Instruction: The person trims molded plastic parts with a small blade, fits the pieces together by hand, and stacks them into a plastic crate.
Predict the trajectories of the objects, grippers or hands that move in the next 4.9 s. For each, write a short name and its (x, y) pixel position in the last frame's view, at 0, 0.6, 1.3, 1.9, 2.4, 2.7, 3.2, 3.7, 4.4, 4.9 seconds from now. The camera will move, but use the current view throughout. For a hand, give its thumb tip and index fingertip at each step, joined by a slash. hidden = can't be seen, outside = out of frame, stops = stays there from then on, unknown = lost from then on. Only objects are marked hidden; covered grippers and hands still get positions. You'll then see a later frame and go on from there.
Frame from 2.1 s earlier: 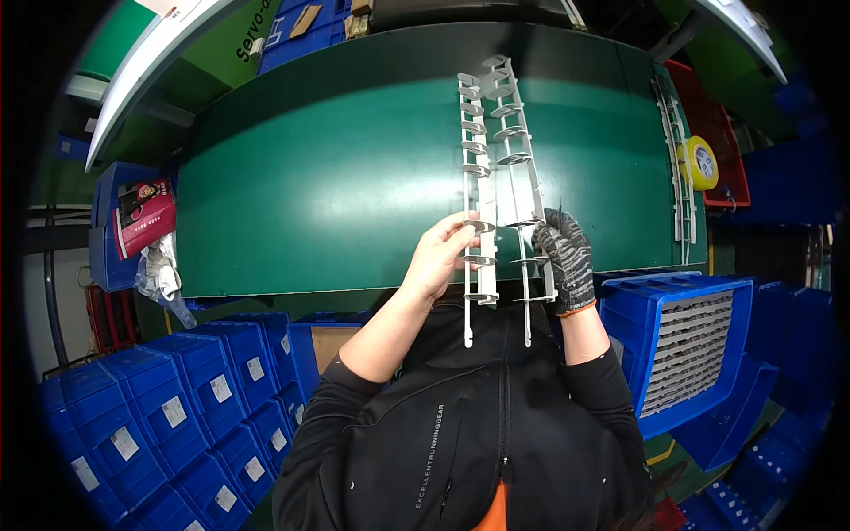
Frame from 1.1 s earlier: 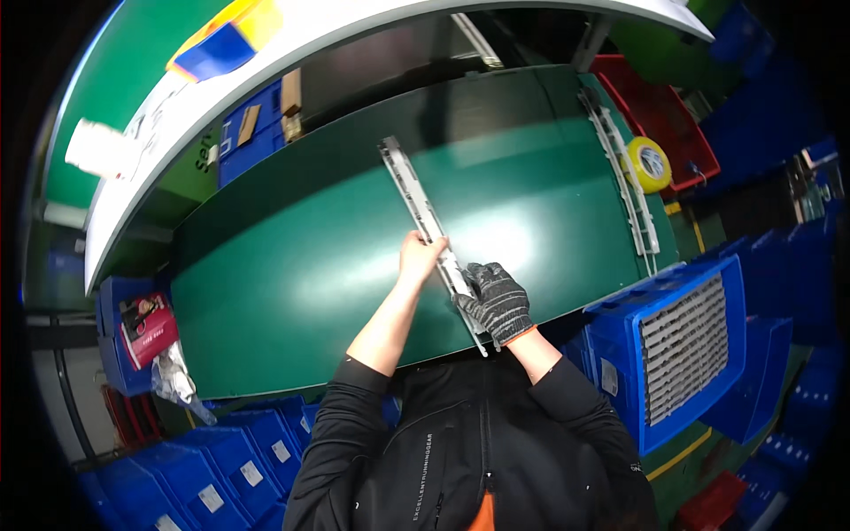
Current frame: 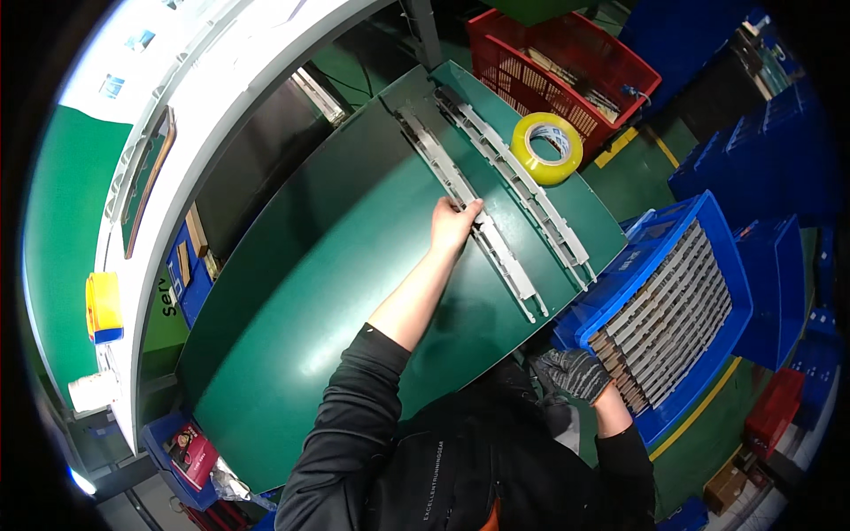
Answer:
long gray finned plastic part: (466, 206) (496, 185) (500, 194) stops
long gray finned plastic part: (470, 203) (501, 180) (504, 190) stops
small trimming blade: (534, 368) (505, 354) (525, 300) (539, 289) (541, 286) (541, 286) (539, 286) (538, 286) (553, 287) (523, 290)
left hand: (477, 203)/(460, 209) (502, 185)/(478, 188) (341, 321)/(304, 296) (385, 357)/(352, 328) (411, 373)/(375, 338) unknown
right hand: (543, 376)/(540, 365) (510, 359)/(509, 350) (512, 303)/(511, 305) (525, 288)/(523, 299) stops

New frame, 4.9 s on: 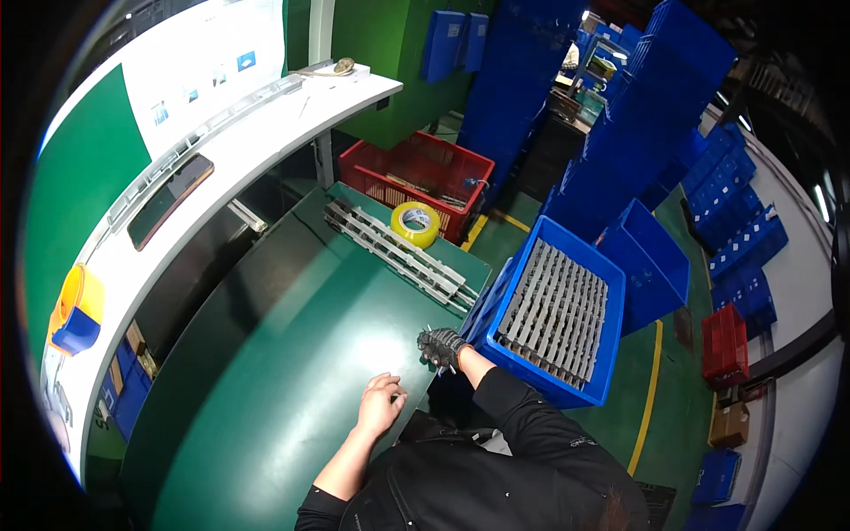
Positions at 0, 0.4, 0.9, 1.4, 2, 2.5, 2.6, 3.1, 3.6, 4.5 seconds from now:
long gray finned plastic part: hidden hidden (143, 289) (142, 276) (148, 281) (181, 242) (183, 257) (246, 420) (260, 426) (311, 452)
long gray finned plastic part: hidden hidden (178, 233) (178, 233) (178, 233) (183, 245) (189, 257) (271, 391) stops
small trimming blade: (429, 331) (449, 325) (443, 336) hidden hidden (444, 351) (445, 349) (364, 375) (349, 424) (317, 370)
left hand: (401, 399)/(401, 386) (289, 372)/(286, 372) (174, 358)/(163, 349) (142, 324)/(134, 308) (140, 328)/(132, 313) (183, 291)/(182, 284) (191, 312)/(190, 306) (306, 454)/(298, 445) (281, 431)/(253, 427) (301, 486)/(308, 467)
right hand: (419, 338)/(420, 348) (436, 330)/(437, 339) (434, 340)/(436, 348) (442, 358)/(445, 365) (439, 359)/(444, 367) (439, 360)/(442, 366) (440, 360)/(441, 365) (363, 384)/(363, 388) (355, 430)/(360, 436) (309, 392)/(312, 397)

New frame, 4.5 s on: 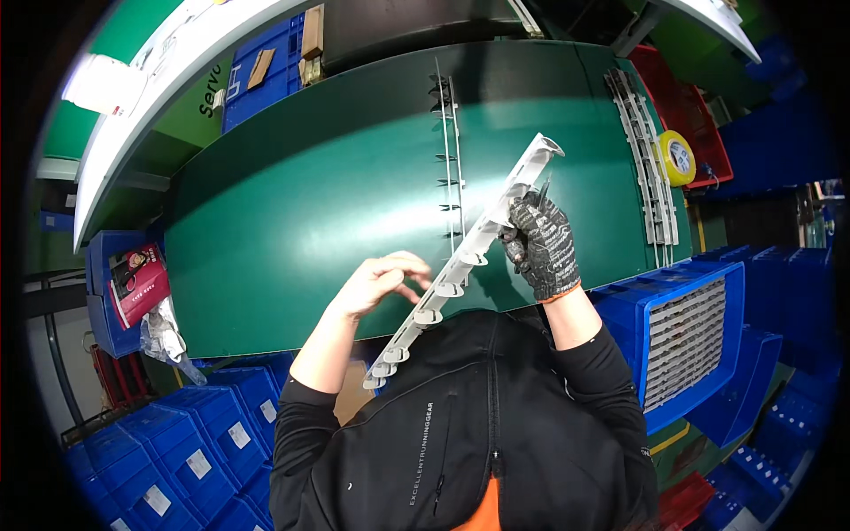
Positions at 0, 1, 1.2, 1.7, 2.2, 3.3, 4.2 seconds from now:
long gray finned plastic part: (462, 263) (435, 261) (434, 258) (434, 260) (442, 266) (496, 239) (474, 221)
small trimming blade: (543, 194) (478, 233) (502, 224) (474, 251) (551, 208) (509, 236) (494, 229)
left hand: (408, 283)/(429, 269) (432, 270)/(448, 255) (432, 263)/(449, 256) (434, 261)/(453, 250) (446, 263)/(468, 263) (440, 287)/(459, 271) (460, 281)/(456, 273)
right hand: (514, 206)/(511, 211) (501, 241)/(498, 239) (514, 237)/(509, 237) (485, 263)/(491, 257) (521, 224)/(506, 218) (519, 245)/(510, 240) (503, 243)/(500, 241)

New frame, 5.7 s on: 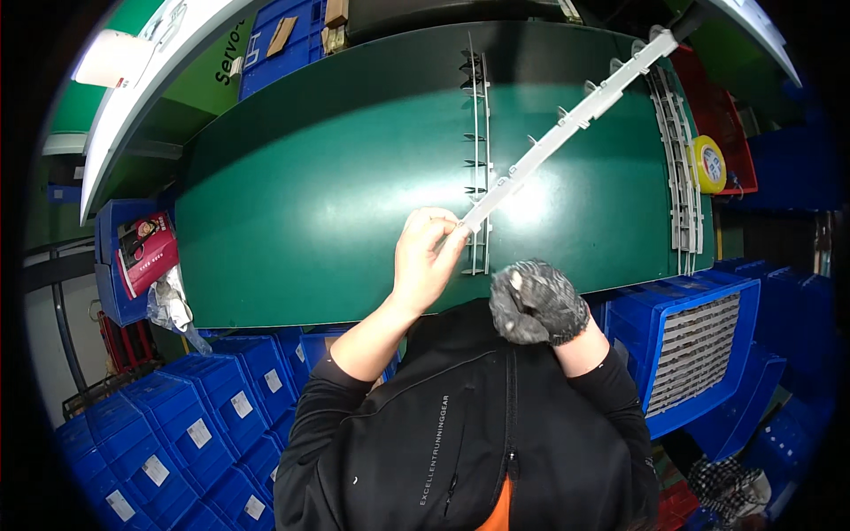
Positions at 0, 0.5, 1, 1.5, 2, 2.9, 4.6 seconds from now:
long gray finned plastic part: (564, 129) (556, 189) (490, 189) (473, 183) (455, 182) (425, 161) (451, 156)
long gray finned plastic part: (479, 153) (479, 153) (479, 153) (479, 153) (479, 153) (500, 168) (299, 195)
small trimming blade: (513, 280) (532, 207) (497, 239) (487, 244) (456, 246) hidden (514, 215)
left hand: (463, 234)/(461, 239) (470, 246)/(481, 243) (437, 221)/(467, 226) (415, 213)/(451, 218) (399, 213)/(436, 214) (413, 207)/(416, 200) (162, 145)/(181, 115)
right hand: (516, 275)/(503, 292) (544, 198)/(536, 205) (512, 243)/(509, 242) (498, 252)/(491, 249) (470, 253)/(472, 249) (506, 210)/(505, 198) (511, 220)/(495, 240)

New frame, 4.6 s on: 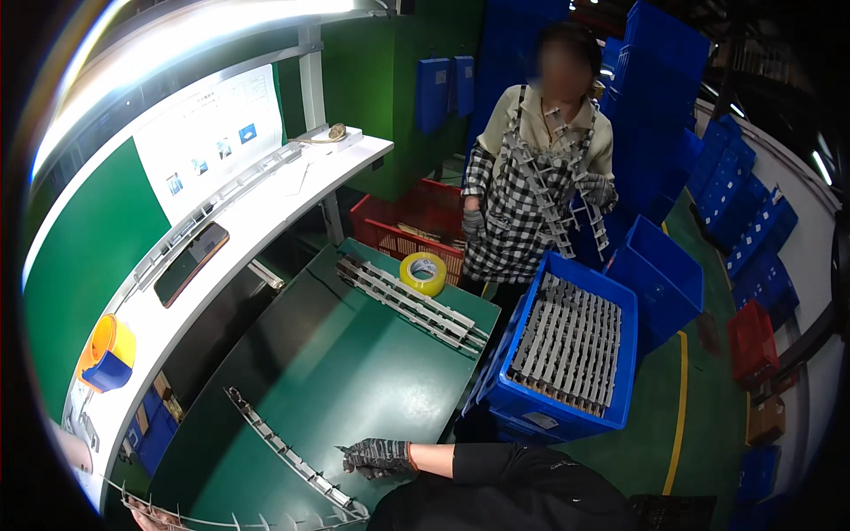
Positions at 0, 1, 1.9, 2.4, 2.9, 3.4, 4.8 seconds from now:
long gray finned plastic part: (232, 524) (316, 517) (321, 523) (303, 523) (309, 529) (303, 513) (310, 519)
small trimming blade: (343, 450) (339, 458) (339, 454) (322, 437) (321, 447) (325, 451) (326, 466)
left hand: (135, 515)/(132, 494) (306, 469)/(314, 477) (312, 467)/(321, 474) (287, 455)/(297, 462) (298, 454)/(308, 459) (296, 449)/(307, 451) (308, 459)/(317, 462)
right hand: (343, 455)/(350, 471) (341, 459)/(350, 470) (349, 468)/(347, 463) (330, 442)/(331, 448) (329, 449)/(327, 456) (335, 458)/(337, 458) (333, 470)/(334, 468)

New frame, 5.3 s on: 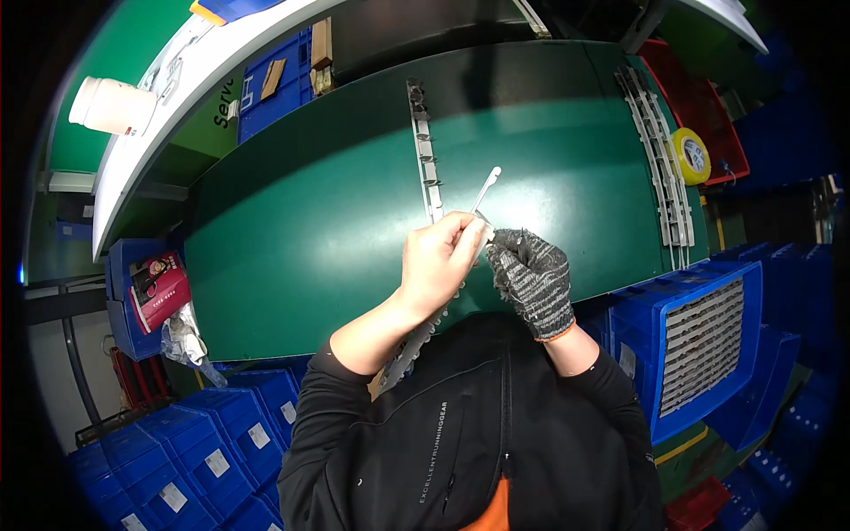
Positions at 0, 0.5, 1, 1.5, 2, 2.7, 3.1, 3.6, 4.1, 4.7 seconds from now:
left hand: (478, 227)/(477, 226) (481, 229)/(481, 230) (477, 221)/(480, 226) (482, 225)/(483, 226) (476, 217)/(482, 226) (477, 219)/(483, 228) (480, 220)/(486, 230) (483, 219)/(489, 233) stops
right hand: (495, 251)/(493, 247) (496, 252)/(497, 250) (494, 252)/(492, 241) (495, 249)/(500, 245) (505, 250)/(499, 247) (503, 263)/(505, 258) (501, 265)/(502, 262) (511, 254)/(518, 250) (509, 265)/(499, 281) (512, 264)/(501, 270)

